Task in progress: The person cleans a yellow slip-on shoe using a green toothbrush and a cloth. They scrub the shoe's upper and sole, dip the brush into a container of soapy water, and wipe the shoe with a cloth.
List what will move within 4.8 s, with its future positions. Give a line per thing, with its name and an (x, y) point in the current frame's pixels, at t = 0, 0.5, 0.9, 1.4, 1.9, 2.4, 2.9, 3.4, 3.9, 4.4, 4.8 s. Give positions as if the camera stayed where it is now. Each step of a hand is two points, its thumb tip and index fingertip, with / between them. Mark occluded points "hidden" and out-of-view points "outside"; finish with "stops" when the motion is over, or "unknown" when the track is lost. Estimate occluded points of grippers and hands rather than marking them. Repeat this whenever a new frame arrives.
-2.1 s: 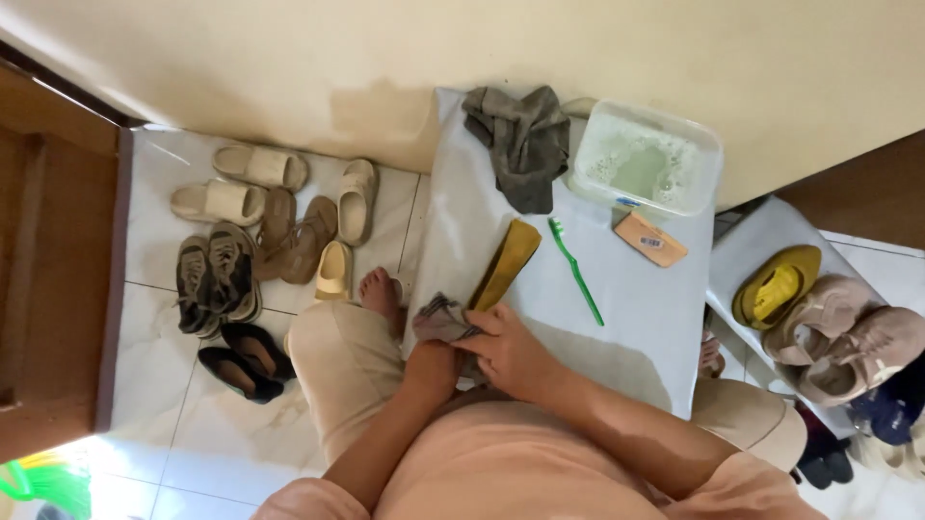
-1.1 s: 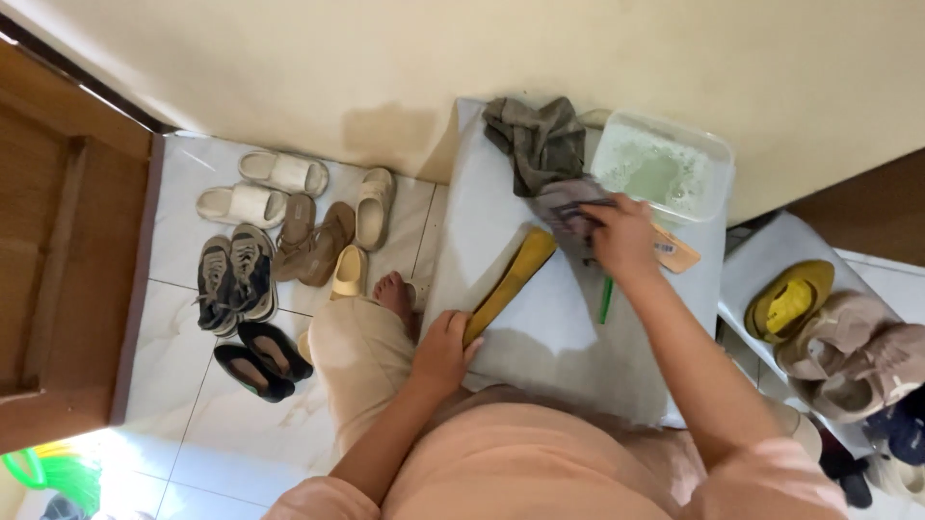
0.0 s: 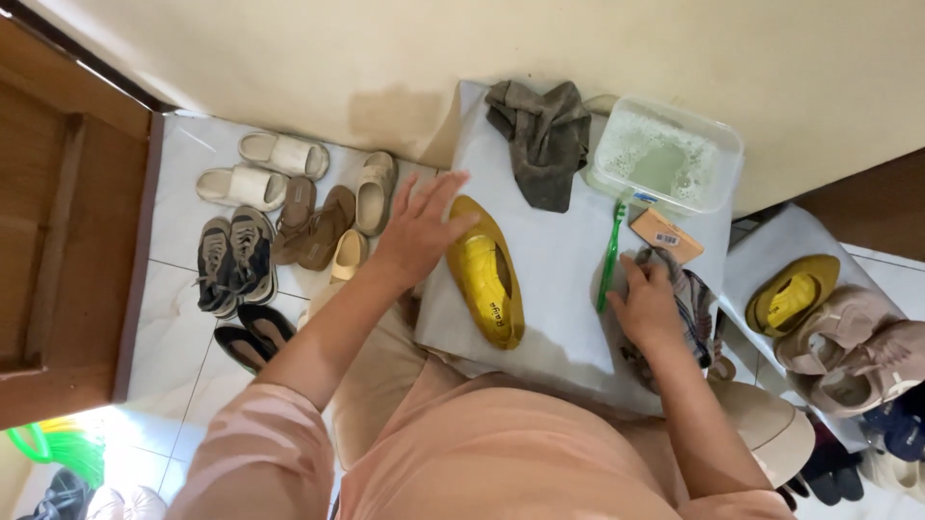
yellow slip-on shoe: (484, 272) (484, 272) (484, 272) (488, 263) (490, 281) (488, 273) (485, 265) (490, 286) (486, 293) (485, 293) (513, 295)
green toothbrush: (610, 257) (611, 248) (612, 252) (699, 188) (690, 192) (747, 162) (711, 210) (720, 222) (614, 244) (610, 245) (672, 252)
left hand: (460, 212)/(481, 210) (363, 284)/(340, 275) (390, 252)/(373, 216) (532, 334)/(521, 319) (478, 339)/(488, 328) (472, 281)/(483, 283) (473, 238)/(497, 247) (439, 248)/(497, 255) (431, 249)/(480, 265) (431, 241)/(477, 266) (467, 240)/(510, 272)
right hand: (610, 293)/(625, 258) (595, 279)/(627, 249) (615, 288)/(630, 253) (728, 217)/(718, 192) (717, 201)/(706, 195) (756, 200)/(770, 157) (720, 248)/(720, 211) (728, 266)/(728, 228) (629, 276)/(619, 244) (618, 274)/(611, 242) (677, 283)/(678, 253)

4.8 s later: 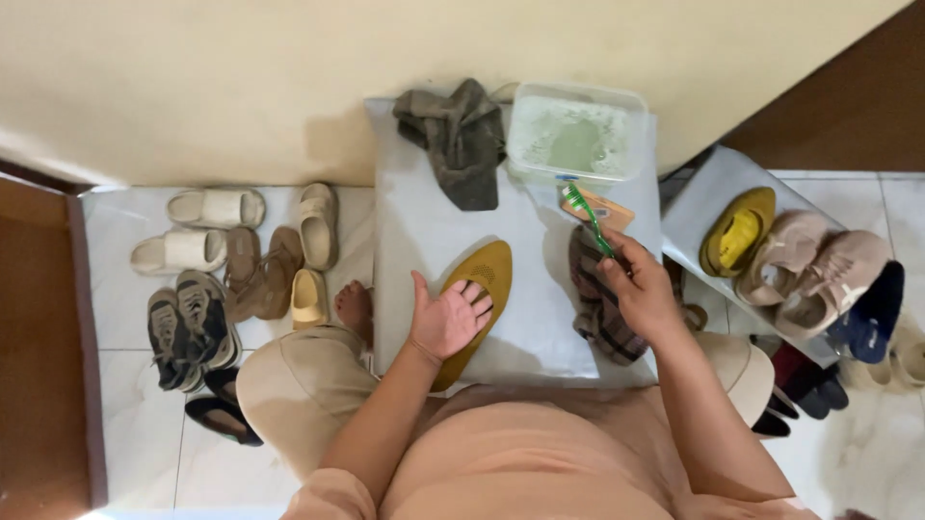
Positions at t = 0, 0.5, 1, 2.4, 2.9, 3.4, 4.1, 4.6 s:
yellow slip-on shoe: (470, 308) (479, 297) (481, 304) (489, 303) (489, 300) stops
green toothbrush: (597, 233) (601, 271) (541, 261) (513, 268) (503, 261) (541, 255) (543, 259) (518, 270)
left hand: (402, 269)/(451, 290) (424, 254)/(469, 274) (426, 258)/(482, 259) (434, 258)/(499, 255) (432, 251)/(502, 255) (432, 253)/(499, 258) (430, 251)/(497, 254) (430, 248)/(504, 249)
right hand: (608, 263)/(603, 232) (615, 300)/(601, 266) (564, 298)/(547, 272) (552, 290)/(521, 274) (537, 274)/(515, 269) (568, 286)/(551, 264) (574, 292)/(552, 268) (546, 304)/(529, 284)

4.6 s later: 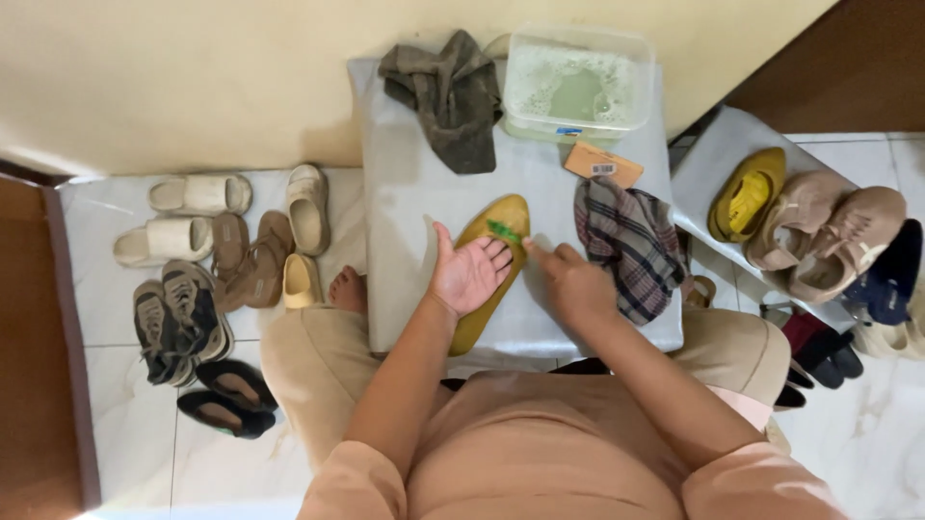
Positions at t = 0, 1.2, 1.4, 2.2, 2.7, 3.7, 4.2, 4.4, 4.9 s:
green toothbrush: (519, 240) (546, 234) (536, 238) (545, 229) (544, 219) (526, 236) (531, 242) (525, 231) (536, 229)
left hand: (427, 220)/(504, 221) (428, 224)/(502, 227) (426, 225)/(501, 227) (430, 227)/(501, 229) (429, 225)/(499, 227) (426, 225)/(496, 225) (424, 224)/(497, 238) (429, 224)/(491, 225) (432, 223)/(485, 232)
right hand: (548, 273)/(530, 253) (571, 268)/(554, 242) (568, 276)/(548, 249) (573, 266)/(554, 237) (570, 255)/(552, 226) (559, 271)/(540, 250) (551, 246)/(533, 243) (543, 227)/(533, 229) (584, 202)/(550, 226)

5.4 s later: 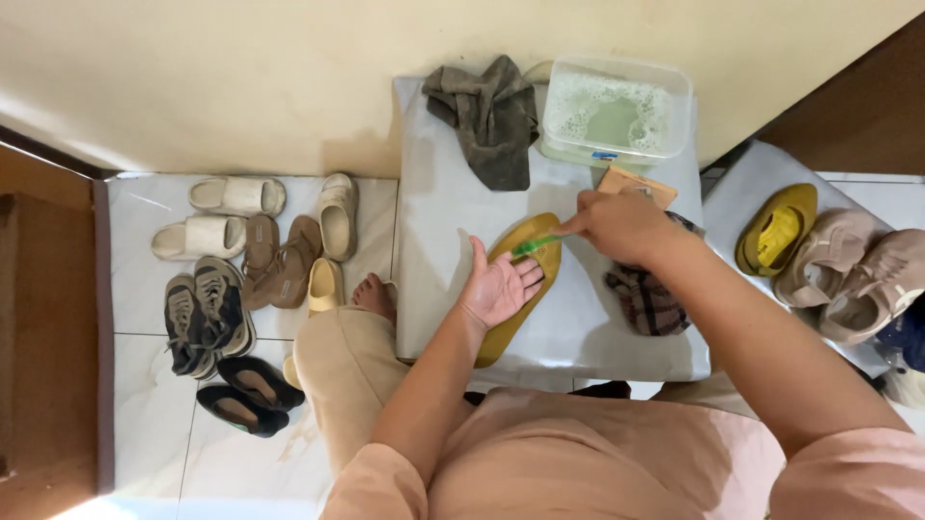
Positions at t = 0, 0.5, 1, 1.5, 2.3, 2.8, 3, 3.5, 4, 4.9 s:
green toothbrush: (551, 238) (557, 239) (589, 248) (562, 235) (584, 293) (566, 283) (552, 274) (531, 252) (534, 253) (548, 233)
left hand: (463, 232)/(526, 238) (460, 226)/(509, 240) (458, 224)/(506, 239) (462, 227)/(518, 239) (461, 227)/(504, 246) (457, 228)/(503, 247) (456, 226)/(503, 245) (449, 229)/(517, 239) (452, 234)/(525, 241) (449, 233)/(518, 244)
right hand: (586, 228)/(559, 237) (595, 226)/(569, 236) (618, 234)/(599, 241) (592, 236)/(571, 234) (636, 306)/(595, 291) (604, 321)/(578, 291) (584, 316)/(562, 281) (558, 288)/(540, 260) (567, 280)/(544, 261) (573, 271)/(557, 248)

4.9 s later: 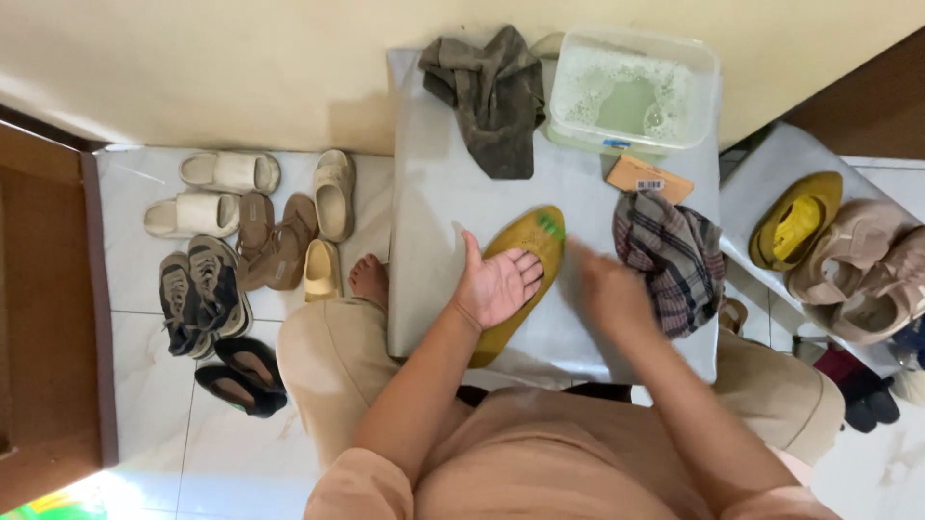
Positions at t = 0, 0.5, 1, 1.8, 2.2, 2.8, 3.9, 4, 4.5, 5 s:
green toothbrush: (559, 233) (529, 265) (551, 249) (546, 240) (551, 261) (609, 231) (571, 260) (540, 285) (597, 249) (577, 262)
left hand: (454, 229)/(526, 240) (460, 231)/(535, 242) (452, 231)/(530, 236) (460, 231)/(525, 236) (580, 321)/(565, 272) (581, 336)/(568, 284) (574, 328)/(563, 276) (571, 328)/(562, 286) stops
right hand: (583, 274)/(568, 249) (562, 305)/(539, 277) (579, 295)/(570, 295) (575, 286)/(562, 265) (585, 308)/(558, 271) (633, 284)/(618, 240) (608, 309)/(581, 270) (587, 334)/(556, 293) (645, 296)/(613, 261) (614, 313)/(592, 271)

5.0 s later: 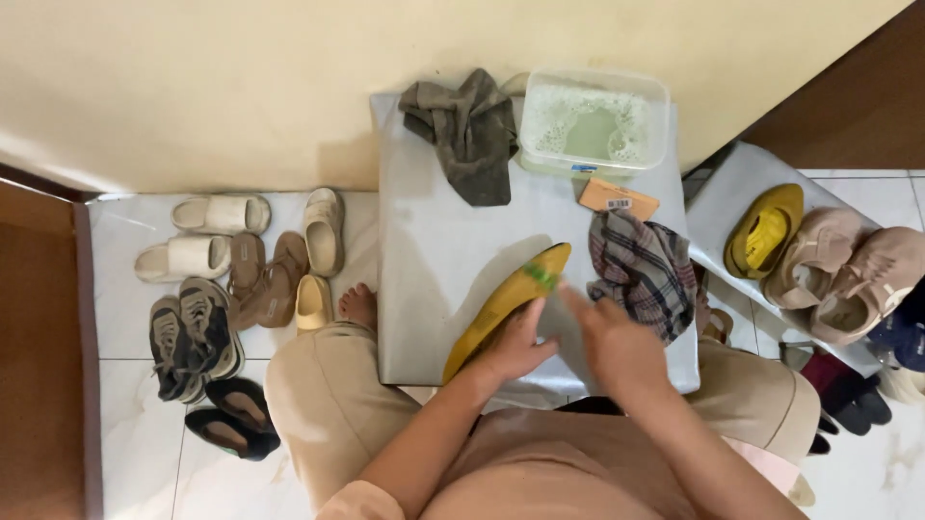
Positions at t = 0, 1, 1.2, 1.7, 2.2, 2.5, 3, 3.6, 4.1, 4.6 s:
green toothbrush: (551, 283) (534, 281) (551, 260) (542, 283) (538, 289) (538, 276) (542, 290) (521, 312) (532, 301) (554, 258)
left hand: (557, 348)/(548, 307) (555, 327)/(521, 273) (551, 329)/(517, 282) (447, 259)/(500, 283) (444, 266)/(516, 264) (442, 264)/(512, 268) (442, 268)/(512, 264) (444, 265)/(501, 279) (439, 260)/(490, 286) (441, 261)/(491, 280)
right hand: (588, 330)/(565, 291) (555, 319)/(537, 286) (577, 307)/(565, 281) (561, 312)/(554, 311) (556, 320)/(538, 292) (558, 313)/(544, 280) (556, 309)/(544, 285) (540, 335)/(522, 308) (549, 331)/(539, 319) (583, 306)/(567, 265)

